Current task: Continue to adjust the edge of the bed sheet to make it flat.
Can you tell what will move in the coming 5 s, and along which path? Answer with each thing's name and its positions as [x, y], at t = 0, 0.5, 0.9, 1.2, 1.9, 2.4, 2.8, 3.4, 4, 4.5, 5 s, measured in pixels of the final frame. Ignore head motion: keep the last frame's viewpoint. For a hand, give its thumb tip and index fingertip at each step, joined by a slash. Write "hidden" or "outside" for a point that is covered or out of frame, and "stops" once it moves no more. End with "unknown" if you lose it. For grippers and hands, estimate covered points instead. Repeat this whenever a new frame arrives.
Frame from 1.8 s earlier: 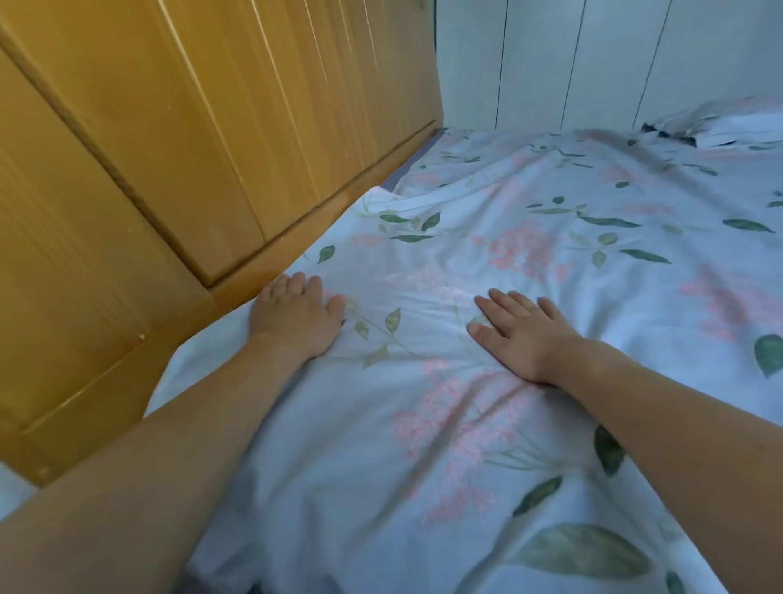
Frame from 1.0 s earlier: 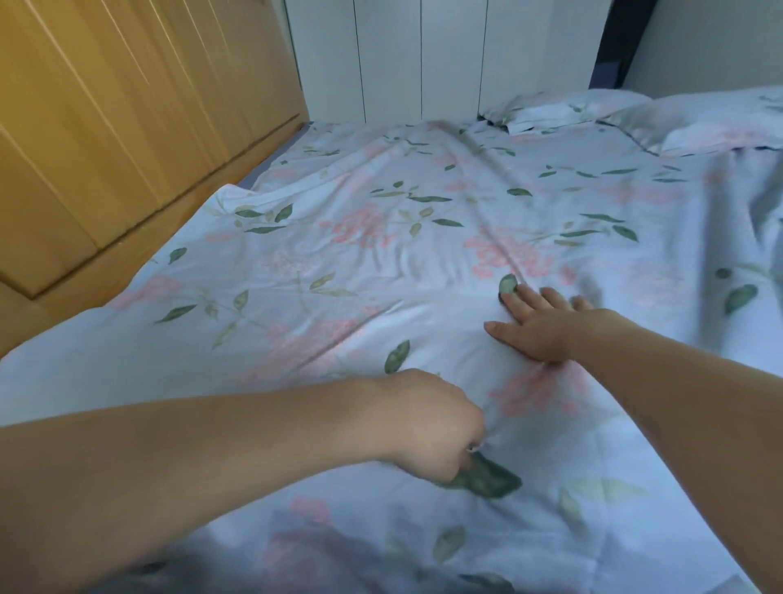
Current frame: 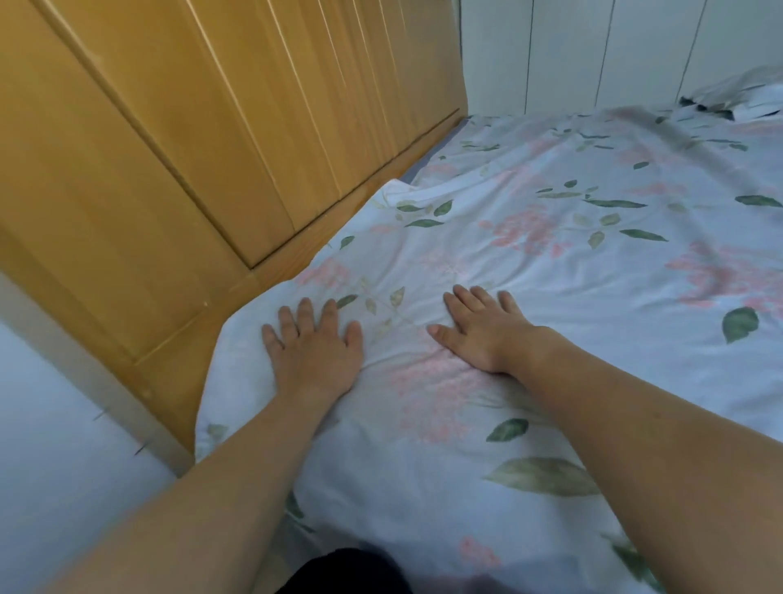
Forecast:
floral bed sheet: [514, 306] [504, 297] [507, 306] [529, 289] [517, 243] [529, 218] [534, 210] [521, 218] [508, 227] [540, 240] [546, 261]
left hand: [355, 323]/[332, 299] [236, 372]/[225, 365] [207, 417]/[215, 436] [257, 361]/[256, 365] [395, 254]/[392, 239] [410, 210]/[416, 208] [412, 179]/[409, 180] [407, 170]/[409, 163] [449, 204]/[439, 195] [455, 204]/[444, 194] [431, 227]/[418, 216]
right hand: [431, 324]/[446, 289] [396, 362]/[409, 319] [402, 373]/[416, 330] [419, 351]/[431, 315] [460, 255]/[472, 236] [457, 228]/[466, 213] [469, 219]/[482, 201] [477, 204]/[491, 189] [486, 206]/[501, 195] [578, 209]/[600, 204] [656, 235]/[679, 225]

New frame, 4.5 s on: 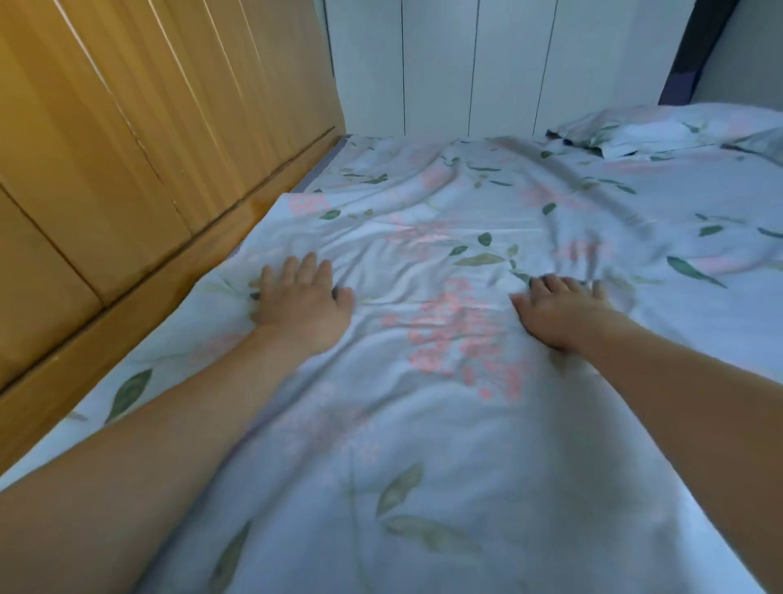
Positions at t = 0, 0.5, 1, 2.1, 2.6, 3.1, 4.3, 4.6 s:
floral bed sheet: [465, 331] [478, 370] [498, 425] outside hidden outside hidden hidden
left hand: [339, 284]/[321, 262] [299, 345]/[276, 315] [407, 532]/[348, 429] unknown
right hand: [511, 288]/[531, 273] [641, 350]/[653, 323] [712, 483]/[720, 413] unknown

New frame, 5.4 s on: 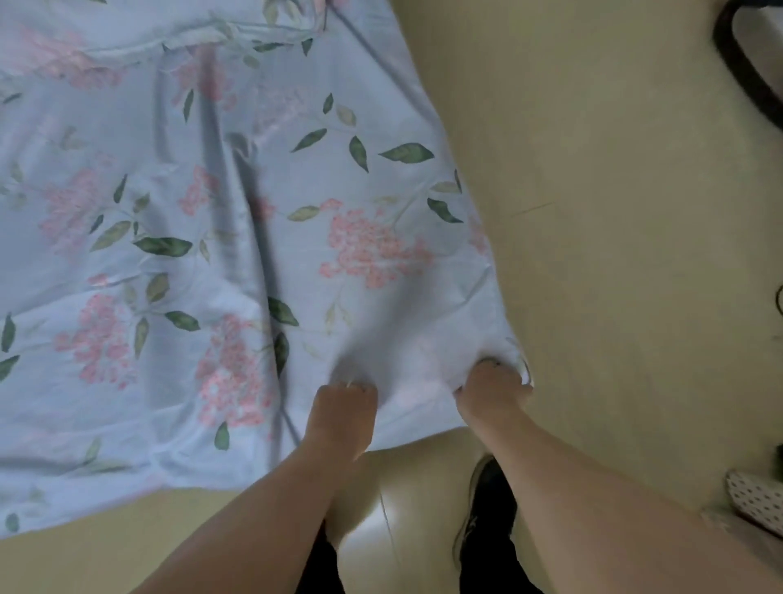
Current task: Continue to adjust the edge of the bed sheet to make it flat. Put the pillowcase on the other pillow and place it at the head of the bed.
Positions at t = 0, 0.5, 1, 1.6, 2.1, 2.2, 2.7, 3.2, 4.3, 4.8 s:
floral bed sheet: [232, 257] [246, 266] [273, 191] [18, 162] stops
floral pillow: [153, 27] [153, 27] [153, 27] [153, 27] [153, 27] [153, 27] [153, 27] [194, 26] outside outside
left hand: [354, 407]/[359, 380] [374, 397]/[389, 403] [515, 386]/[519, 389] outside outside outside outside outside outside unknown
right hand: [466, 390]/[485, 376] [496, 345]/[488, 347] [632, 282]/[612, 286] outside outside outside outside outside outside unknown

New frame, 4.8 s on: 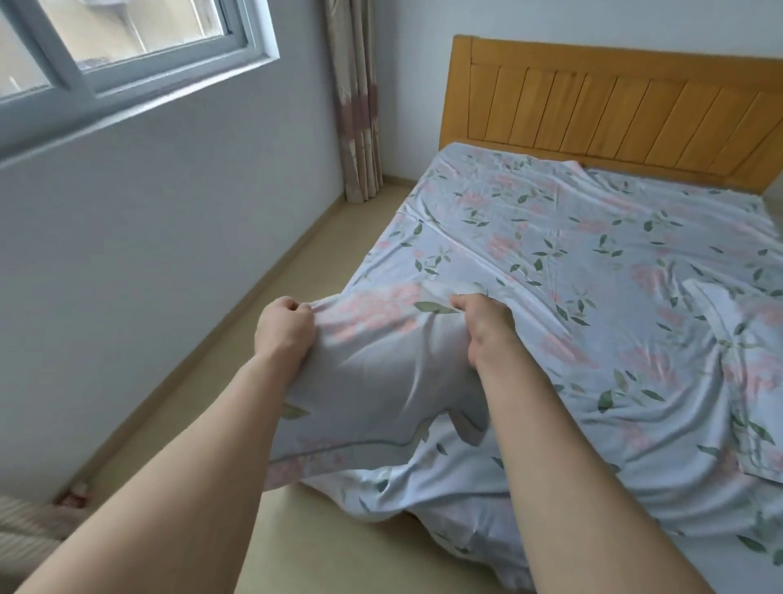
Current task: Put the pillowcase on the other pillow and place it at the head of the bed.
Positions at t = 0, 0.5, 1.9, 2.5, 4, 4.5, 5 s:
floral pillow: [379, 367] [282, 294] [262, 141] [331, 98] [504, 63] [486, 141] [482, 135]
left hand: [299, 307]/[304, 320] [216, 247]/[217, 258] [257, 108]/[254, 118] [332, 69]/[331, 76] [507, 52]/[504, 59] [463, 150]/[461, 150] [457, 141]/[458, 144]
right hand: [447, 298]/[457, 301] [327, 225]/[338, 229] [293, 100]/[301, 105] [360, 68]/[369, 74] [507, 56]/[502, 66] [460, 156]/[457, 169] [447, 165]/[445, 171]

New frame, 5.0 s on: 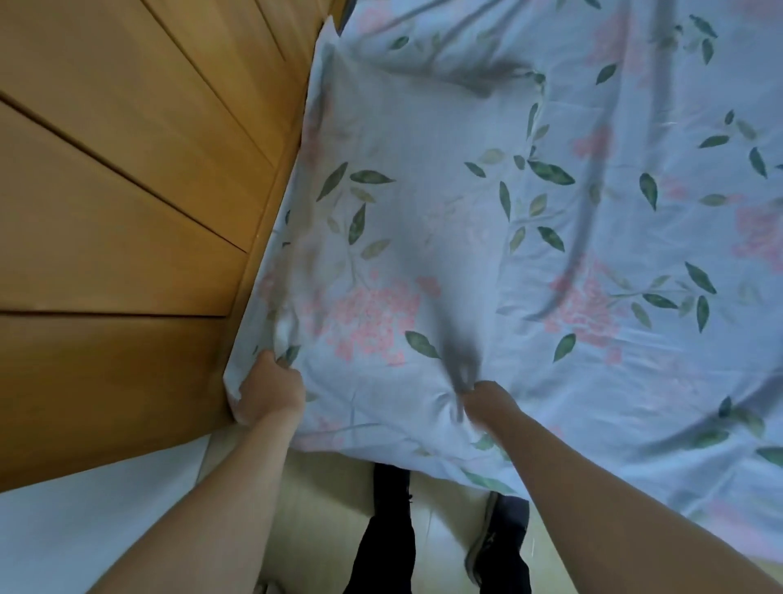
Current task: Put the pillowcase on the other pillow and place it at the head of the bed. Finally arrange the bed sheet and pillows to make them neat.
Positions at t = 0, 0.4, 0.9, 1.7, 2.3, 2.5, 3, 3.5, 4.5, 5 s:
floral bed sheet: [624, 257] [624, 257] outside outside outside outside outside outside outside outside
floral pillow: [391, 257] [412, 252] [697, 400] [697, 400] [697, 400] [697, 400] hidden hidden hidden hidden
left hand: [277, 365]/[277, 359] [367, 409]/[372, 377] [591, 497]/[573, 471] outside/[773, 514] outside outside outside outside outside outside
right hand: [463, 397]/[468, 397] [561, 446]/[560, 407] [710, 575]/[688, 517] outside outside outside outside outside outside outside

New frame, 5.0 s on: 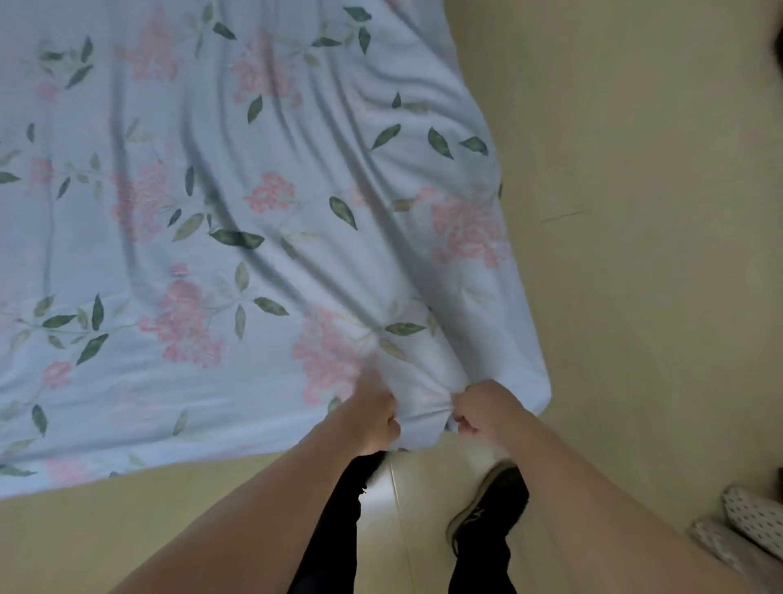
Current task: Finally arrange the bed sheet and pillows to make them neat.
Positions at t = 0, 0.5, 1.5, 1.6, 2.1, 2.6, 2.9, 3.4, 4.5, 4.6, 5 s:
floral bed sheet: [257, 233] [284, 217] [317, 164] [219, 226] [219, 226] [219, 226] [294, 70] outside outside outside outside
left hand: [384, 418]/[383, 425] [474, 363]/[460, 360] [530, 380]/[534, 384] [534, 356]/[535, 361] [459, 155]/[460, 162] [429, 89]/[434, 92] [451, 62]/[435, 74] outside/[457, 0] outside outside outside
right hand: [461, 402]/[462, 405] [527, 335]/[533, 341] [621, 272]/[626, 279] [610, 212]/[608, 225] [496, 63]/[487, 74] outside/[459, 16] [443, 30]/[445, 45] outside unknown

